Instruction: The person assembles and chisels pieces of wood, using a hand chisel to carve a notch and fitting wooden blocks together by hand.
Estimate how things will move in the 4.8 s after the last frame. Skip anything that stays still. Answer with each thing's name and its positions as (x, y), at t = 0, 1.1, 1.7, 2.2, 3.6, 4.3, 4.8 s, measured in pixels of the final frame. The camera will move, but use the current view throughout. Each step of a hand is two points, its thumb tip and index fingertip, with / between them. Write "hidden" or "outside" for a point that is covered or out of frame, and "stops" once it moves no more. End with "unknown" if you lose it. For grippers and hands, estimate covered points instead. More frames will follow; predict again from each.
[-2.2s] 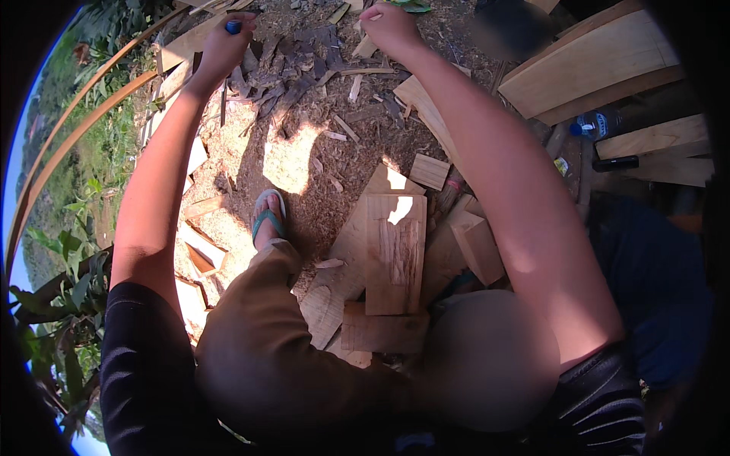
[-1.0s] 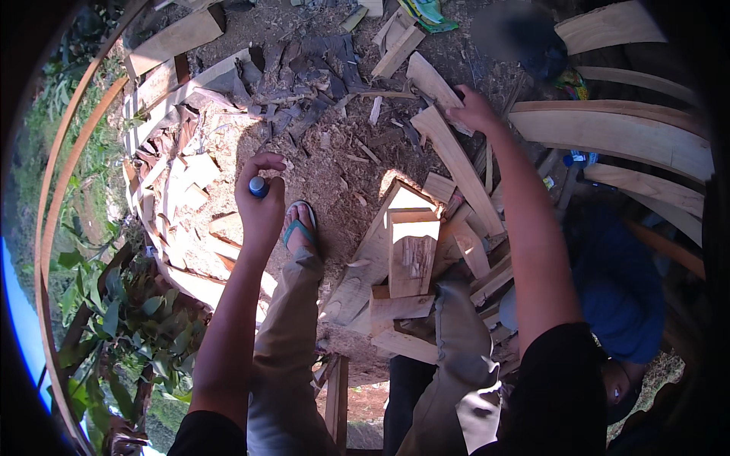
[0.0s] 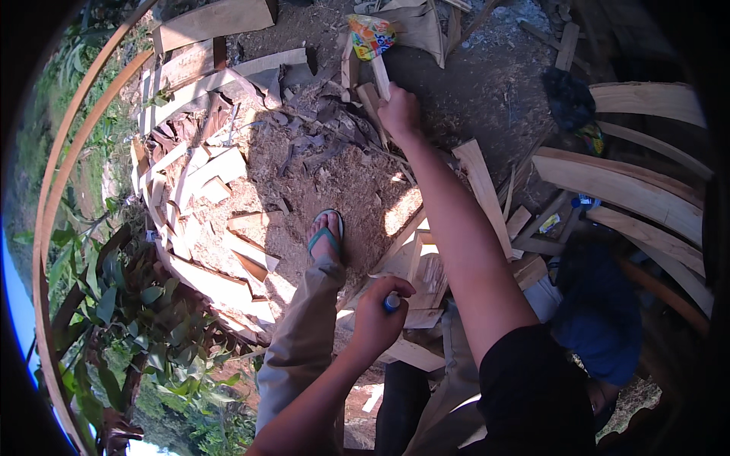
blue-handled chisel: (391, 302) (389, 319) (383, 308) (252, 249) (195, 266) (254, 230) (255, 262)
short flat wood offcut: (381, 78) (352, 138) (425, 15) (383, 158) outside outside outside
green plastic wrapper: (371, 35) (231, 52) stops
left hand: (401, 302)/(408, 292) (391, 325)/(396, 323) (386, 311)/(391, 309) (275, 248)/(277, 248) (209, 264)/(207, 243) (270, 224)/(270, 200) (271, 253)/(270, 234)
right hand: (381, 102)/(386, 95) (360, 170)/(366, 158) (433, 51)/(438, 39) (395, 202)/(406, 176) outside outside (390, 13)/outside

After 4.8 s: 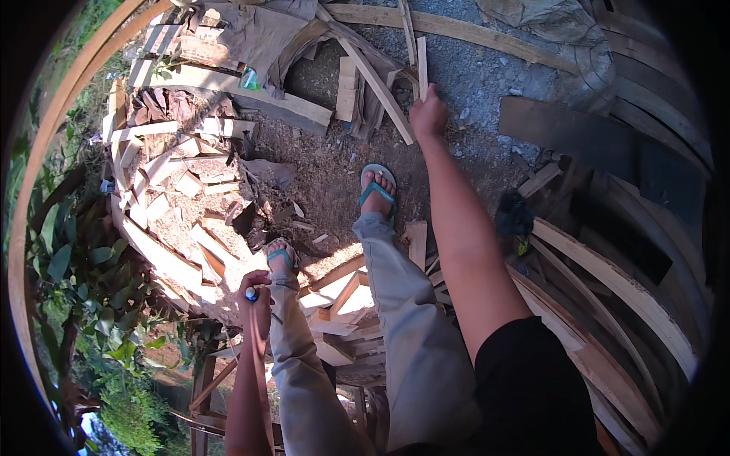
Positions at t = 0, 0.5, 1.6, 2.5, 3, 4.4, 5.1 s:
blue-handled chisel: (252, 294) (253, 290) (227, 323) (230, 312) (222, 321) (209, 318) (216, 308)
short flat wood offcut: (423, 68) (414, 83) (270, 111) (337, 121) (238, 174) (279, 166) (396, 112)
thin curved wood strip: (372, 80) (372, 80) (260, 6) (306, 90) (191, 103) (177, 83) (177, 83)
long narrow wood strip: (407, 28) (407, 28) (407, 28) (345, 41) (321, 75) stops
left hand: (266, 290)/(266, 274) (267, 286)/(267, 271) (238, 319)/(235, 305) (238, 307)/(235, 293) (231, 315)/(226, 301) (218, 310)/(214, 300) (227, 298)/(223, 288)
right hand: (420, 100)/(433, 86) (412, 108)/(417, 93) (293, 148)/(302, 118) (337, 153)/(344, 134) (260, 196)/(261, 171) (294, 189)/(291, 172) (397, 138)/(406, 117)

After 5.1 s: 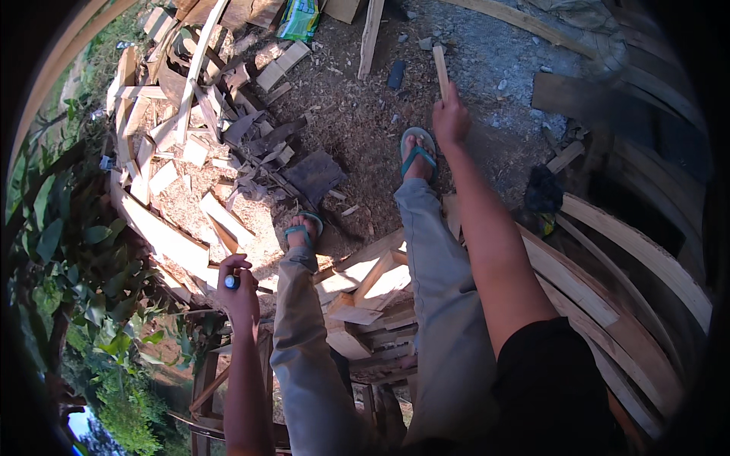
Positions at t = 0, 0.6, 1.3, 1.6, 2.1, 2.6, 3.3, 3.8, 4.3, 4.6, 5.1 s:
blue-handled chisel: (233, 282) (230, 271) (257, 257) (263, 243) (265, 230) (200, 264) (251, 258) (316, 344) (474, 337) (491, 333) (516, 324)
short flat wood offcut: (441, 75) (317, 128) (431, 41) (462, 59) (442, 54) (521, 122) (500, 52) (538, 5) outside (357, 56) (374, 209)
left hand: (247, 270)/(243, 256) (245, 263)/(243, 249) (274, 246)/(274, 229) (281, 232)/(281, 214) (284, 221)/(283, 201) (221, 240)/(217, 212) (273, 245)/(262, 215) (325, 334)/(301, 314) (473, 321)/(454, 318) (488, 323)/(473, 324) (500, 320)/(496, 319)
right hand: (441, 101)/(451, 81) (333, 148)/(330, 129) (431, 73)/(439, 53) (451, 83)/(469, 70) (422, 78)/(439, 64) (521, 141)/(527, 122) (525, 80)/(516, 51) (561, 16)/outside outside (393, 4)/(342, 14) (363, 185)/(336, 167)

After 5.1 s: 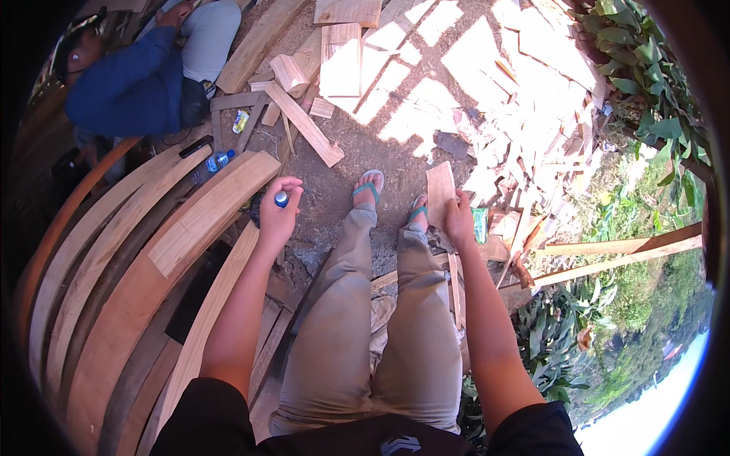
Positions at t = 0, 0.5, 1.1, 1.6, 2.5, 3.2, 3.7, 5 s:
blue-handled chisel: (282, 199) (340, 209) (325, 218) (249, 209) (289, 174) (263, 186) (213, 230) (334, 205)
short flat wood offcut: (440, 194) (442, 181) (384, 142) (363, 133) (342, 84) stops
wide curved wooden plank: outside outside outside outside outside outside (428, 89) (379, 245)
left hand: (300, 189)/(299, 183) (352, 192)/(351, 189) (333, 202)/(333, 200) (250, 190)/(258, 193) (292, 159)/(298, 161) (266, 169)/(273, 171) (209, 210)/(220, 209) (342, 181)/(342, 181)
right hand: (449, 202)/(459, 192) (437, 199)/(456, 174) (385, 164)/(398, 133) (370, 153)/(370, 121) outside outside (473, 85)/(490, 99) (393, 264)/(384, 271)

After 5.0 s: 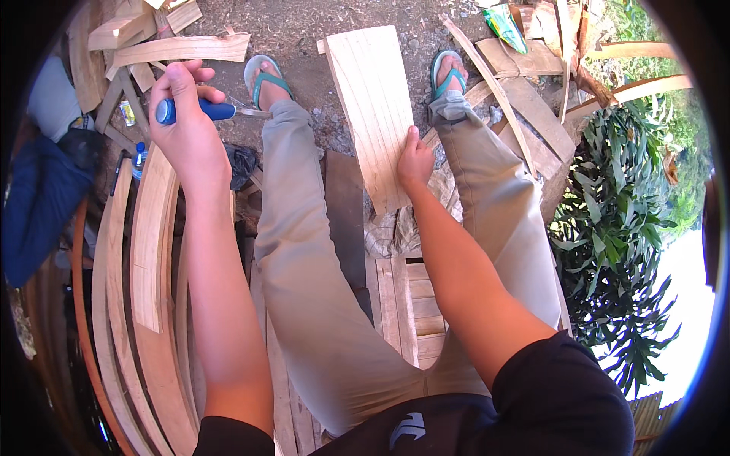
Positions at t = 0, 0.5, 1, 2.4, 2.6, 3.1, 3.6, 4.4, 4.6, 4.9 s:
blue-handled chisel: (208, 111) (266, 79) (283, 58) (225, 40) (241, 49) (185, 69) (55, 182) (130, 67) (123, 58) (105, 10)
wide curved wooden plank: (373, 114) (371, 133) (380, 137) (390, 138) (375, 144) (372, 103) stops
left hand: (175, 67)/(193, 64) (241, 29)/(252, 33) (269, 5)/(278, 15) outside/(227, 4) (228, 0)/(245, 10) (187, 3)/(215, 10) (39, 125)/(65, 113) (138, 11)/(161, 13) outside unknown
right hand: (414, 129)/(407, 145) (401, 156)/(400, 157) (369, 68)/(381, 50) (389, 103)/(373, 87) (367, 95)/(354, 88) (445, 197)/(439, 169) (497, 330)/(518, 328) (368, 371)/(395, 342) (410, 398)/(424, 370) (407, 276)/(403, 258)

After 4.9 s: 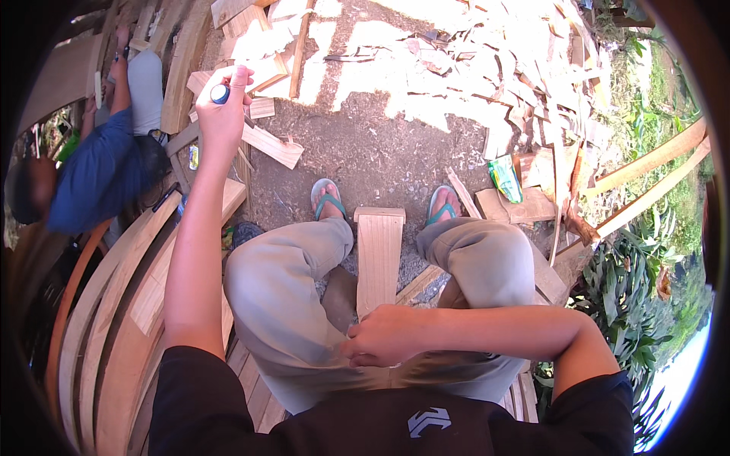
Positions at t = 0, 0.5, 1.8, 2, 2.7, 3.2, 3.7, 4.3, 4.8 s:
blue-handled chisel: (221, 96) (279, 98) (200, 140) (163, 134) (231, 85) (249, 92) (244, 92) (194, 96) (214, 134)
short flat wood offcut: (266, 72) (266, 72) (266, 72) (266, 72) (266, 72) (254, 67) (249, 71) (328, 124) (380, 134)
notched wooden board: (255, 48) (255, 48) (255, 48) (255, 48) (255, 48) (255, 48) (240, 45) (331, 139) (359, 149)
left hand: (244, 69)/(251, 74) (299, 85)/(302, 88) (176, 118)/(189, 112) (113, 123)/(127, 110) (227, 76)/(248, 68) (244, 80)/(243, 84) (237, 79)/(239, 83) (192, 84)/(190, 77) (162, 79)/(173, 77)
right hand: (355, 363)/(357, 352) (385, 114)/(376, 89) (374, 127)/(368, 111) (367, 134)/(363, 119) (351, 144)/(350, 131) (252, 89)/(265, 57) (266, 102)/(279, 70) (320, 145)/(325, 105) (374, 157)/(401, 130)

